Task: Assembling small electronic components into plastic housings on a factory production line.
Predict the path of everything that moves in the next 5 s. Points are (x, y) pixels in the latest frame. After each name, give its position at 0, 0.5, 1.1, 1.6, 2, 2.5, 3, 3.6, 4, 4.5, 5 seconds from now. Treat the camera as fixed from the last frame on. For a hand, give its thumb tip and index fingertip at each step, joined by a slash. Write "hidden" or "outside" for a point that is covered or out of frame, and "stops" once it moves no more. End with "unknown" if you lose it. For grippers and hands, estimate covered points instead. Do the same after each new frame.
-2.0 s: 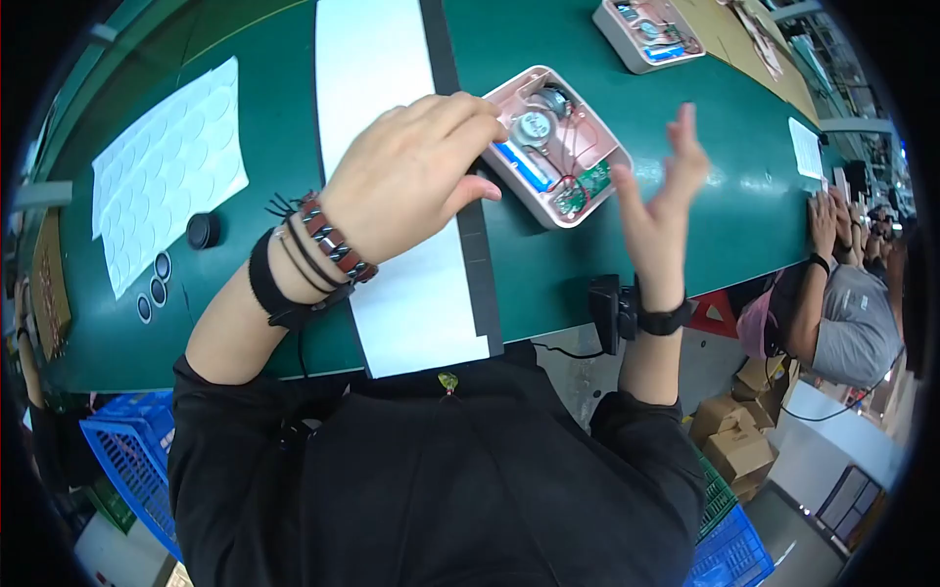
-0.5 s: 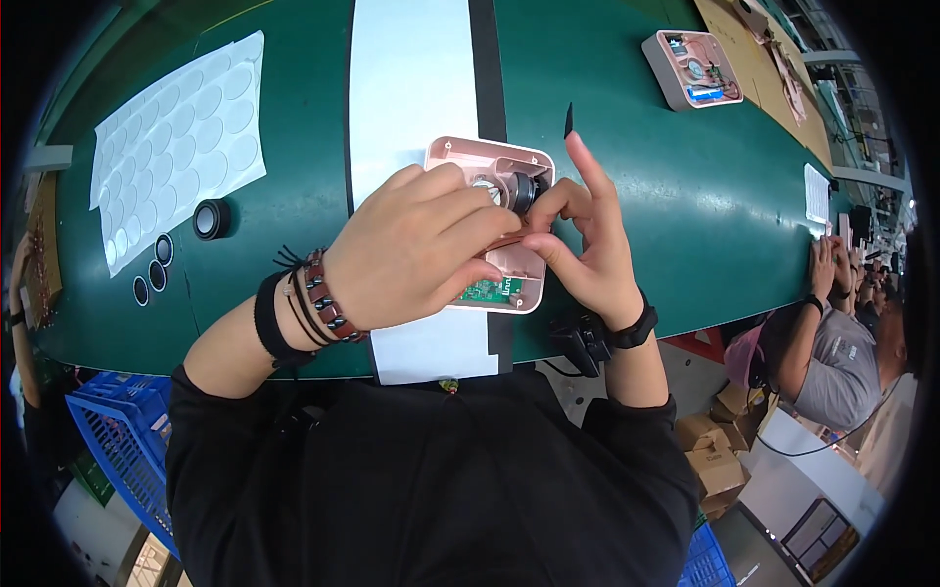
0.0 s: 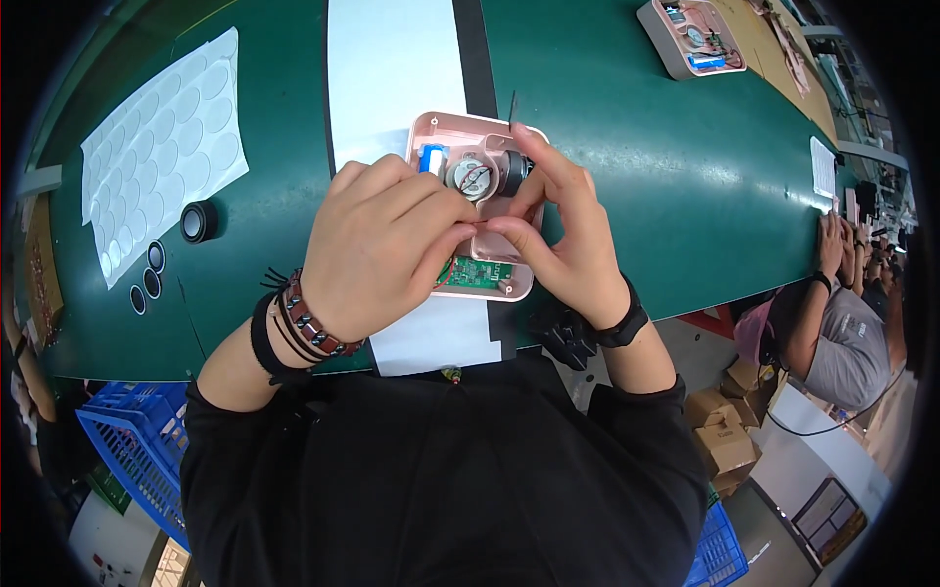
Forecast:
small black tape strip: (513, 110) (491, 215) (484, 220) (486, 229) (485, 235) (490, 236) (485, 238) (479, 247) (481, 243) (474, 232) hidden
left hand: (457, 235)/(457, 220) (446, 233)/(451, 224) (448, 233)/(448, 227) (461, 232)/(451, 228) (462, 236)/(463, 231) (465, 238)/(463, 238) (462, 233)/(459, 237) (457, 246)/(453, 247) (445, 242)/(456, 243) (445, 239)/(452, 236) (450, 228)/(458, 224)
right hand: (493, 224)/(506, 132) (501, 226)/(505, 163) (488, 230)/(497, 155) (512, 235)/(506, 231) (496, 263)/(494, 253) (498, 246)/(501, 224) (485, 244)/(504, 227) (494, 249)/(499, 243) (481, 248)/(493, 240) (485, 239)/(493, 233) (489, 225)/(495, 217)

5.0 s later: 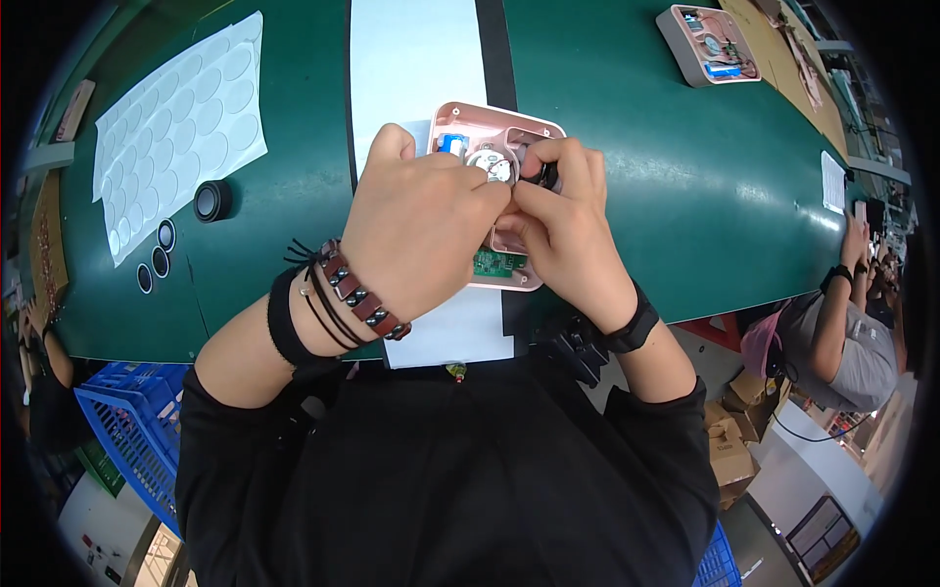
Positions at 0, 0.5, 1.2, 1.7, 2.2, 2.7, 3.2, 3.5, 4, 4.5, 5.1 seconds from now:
pink plastic housing with electronics: (496, 195) (579, 160) (751, 150) stops
pink plastic housing with electronics: (73, 110) (73, 110) (73, 110) (73, 110) (73, 110) (132, 40) outside (373, 197) (404, 228) (422, 240) (439, 235)
long white backing sheet with black tape edge: (433, 144) (433, 144) (438, 160) (401, 126) stops
small black tape strip: hidden hidden hidden (520, 280) (473, 295) (659, 191) (629, 165) (465, 138) (483, 160) (564, 159) (492, 167)
left hand: (468, 219)/(477, 216) (448, 346)/(469, 291) (412, 292)/(432, 225) (446, 300)/(459, 258) (460, 314)/(459, 284) (135, 53)/(132, 38) (252, 71)/(243, 70) (454, 284)/(441, 279) (437, 289)/(439, 236) (467, 304)/(472, 251) (442, 269)/(438, 259)
right hand: (506, 219)/(512, 211) (588, 249)/(604, 243) (516, 306)/(521, 294) (527, 287)/(533, 290) (491, 300)/(474, 291) (608, 243)/(661, 200) (559, 226)/(626, 168) (459, 243)/(457, 142) (461, 269)/(459, 180) (509, 274)/(537, 170) (476, 251)/(486, 183)

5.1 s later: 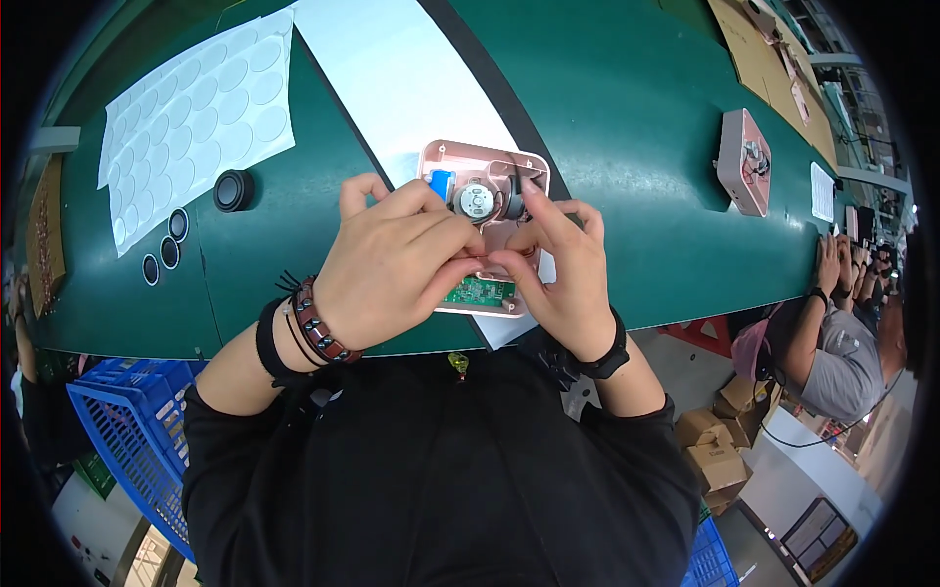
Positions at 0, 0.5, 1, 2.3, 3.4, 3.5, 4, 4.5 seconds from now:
small black tape strip: (517, 172) (481, 252) (488, 246) (489, 256) (487, 259) (484, 260) (477, 261) hidden
left hand: (465, 267)/(463, 256) (455, 257)/(452, 257) (453, 260)/(455, 257) (465, 254)/(461, 258) (465, 258)/(463, 253) (462, 257)/(463, 254) (449, 258)/(456, 259) (463, 245)/(465, 247)
right hand: (496, 251)/(514, 185) (491, 254)/(502, 244) (504, 248)/(507, 233) (489, 264)/(502, 247) (488, 263)/(501, 254) (486, 261)/(500, 254) (486, 268)/(493, 261) (493, 245)/(495, 233)

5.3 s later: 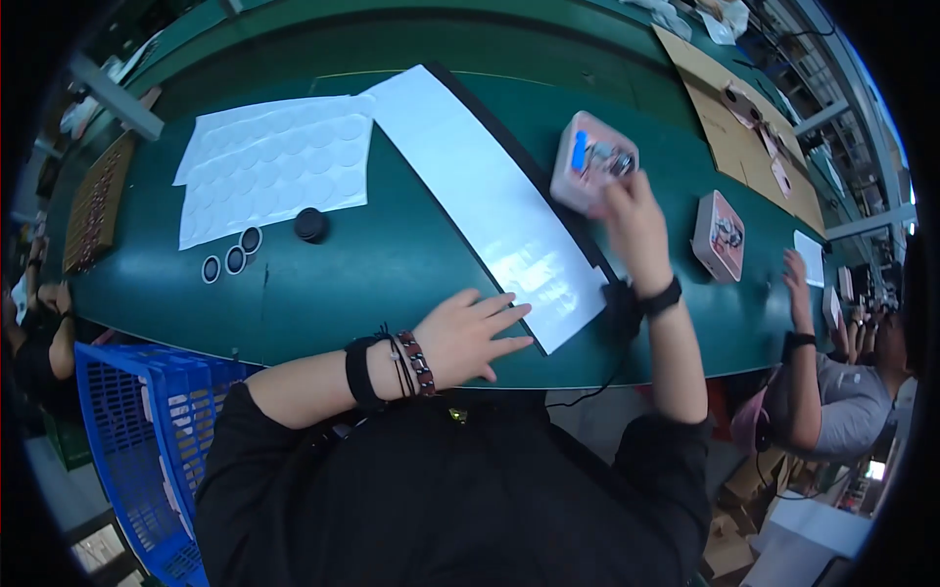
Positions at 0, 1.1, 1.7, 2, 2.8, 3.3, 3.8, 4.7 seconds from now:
pink plastic housing with electronics: (595, 166) (667, 168) stops
pink plastic housing with electronics: hidden (167, 95) (167, 95) (181, 84) (205, 68) (237, 45) (513, 210) (494, 266)
long white backing sheet with black tape edge: (492, 201) (468, 210) stops
small black tape strip: hidden (529, 293) (468, 302) (429, 258) (563, 209) (576, 249) (597, 230) (448, 209)
left hand: (502, 372)/(524, 348) (456, 328)/(474, 283) (458, 311)/(452, 302) (405, 269)/(401, 254) (197, 87)/(206, 55) (220, 61)/(230, 43) (456, 294)/(459, 294) (445, 281)/(467, 265)
right hand: (598, 214)/(603, 196) (545, 293)/(545, 285) (479, 299)/(483, 282) (440, 272)/(442, 255) (543, 266)/(559, 220) (526, 311)/(574, 257) (531, 294)/(581, 220) (510, 271)/(470, 208)

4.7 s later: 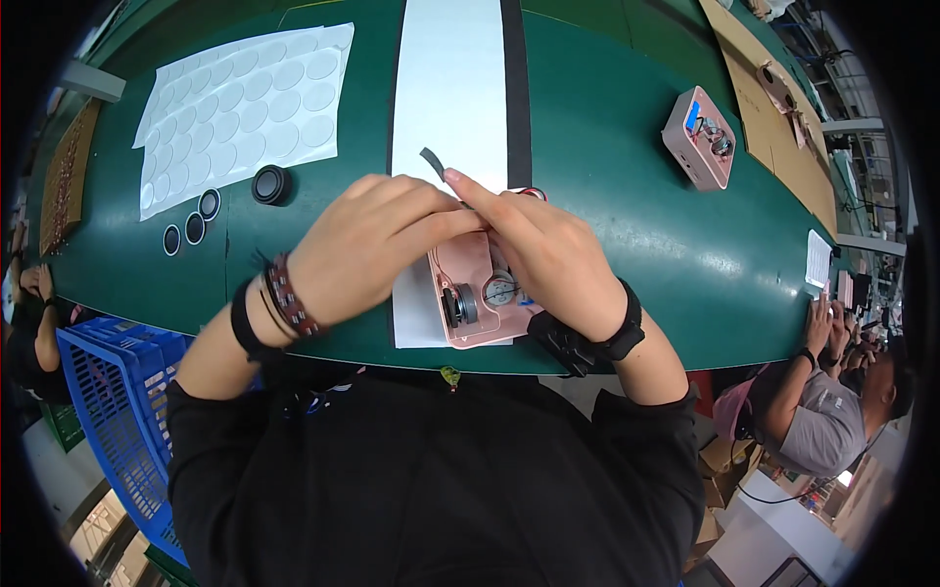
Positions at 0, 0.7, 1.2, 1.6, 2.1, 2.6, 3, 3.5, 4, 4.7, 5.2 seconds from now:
small black tape strip: (433, 161) (476, 176) (496, 248) (496, 247) (495, 250) (493, 250) (491, 256) (488, 250) (491, 253) stops
left hand: (426, 251)/(454, 234) (469, 262)/(470, 257) (467, 259)/(465, 254) (468, 259)/(467, 255) (473, 255)/(464, 256) (475, 256)/(470, 257) (470, 262)/(471, 259) (472, 261)/(469, 258) (464, 255)/(466, 256) (475, 256)/(476, 254) (469, 258)/(466, 257)
right hand: (506, 238)/(461, 165) (519, 256)/(494, 193) (502, 246)/(516, 234) (498, 254)/(508, 234) (520, 271)/(510, 264) (511, 278)/(503, 265) (499, 258)/(504, 247) (501, 262)/(500, 243) (498, 264)/(499, 250) (506, 263)/(507, 258) (495, 261)/(503, 254)

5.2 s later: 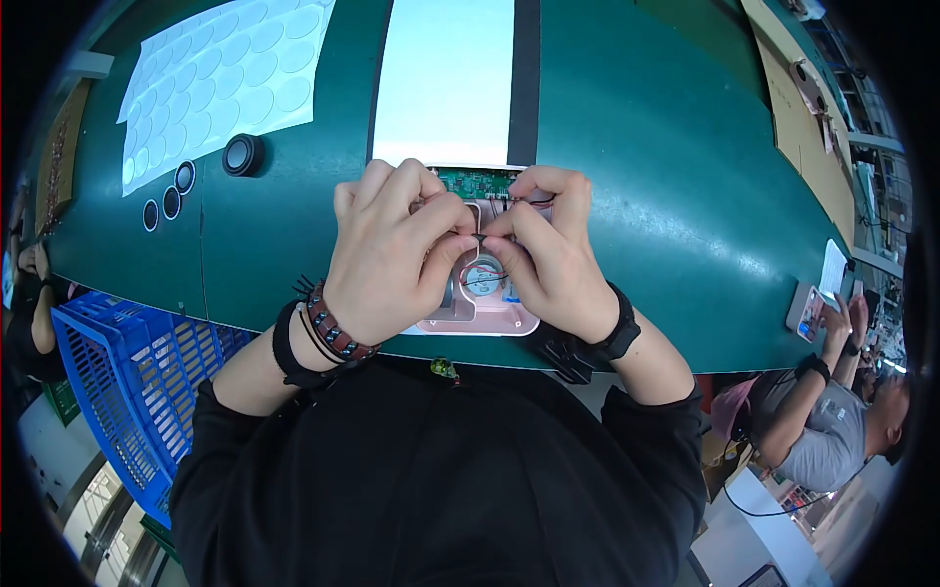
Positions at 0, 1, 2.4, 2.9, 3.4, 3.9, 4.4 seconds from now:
pink plastic housing with electronics: (480, 251) (497, 230) (743, 172) stops
small black tape strip: hidden hidden (504, 259) (440, 276) (279, 20) (233, 68) (239, 72)
left hand: (459, 238)/(455, 237) (435, 272)/(408, 218) (479, 270)/(485, 258) (337, 158)/(312, 123) (284, 152)/(262, 117) (283, 162)/(263, 128) (280, 162)/(251, 125)
right hand: (490, 242)/(498, 235) (529, 306)/(532, 296) (503, 277)/(498, 270) (461, 260)/(432, 243) (327, 82)/(283, 24) (295, 111)/(231, 68) (300, 111)/(233, 74)

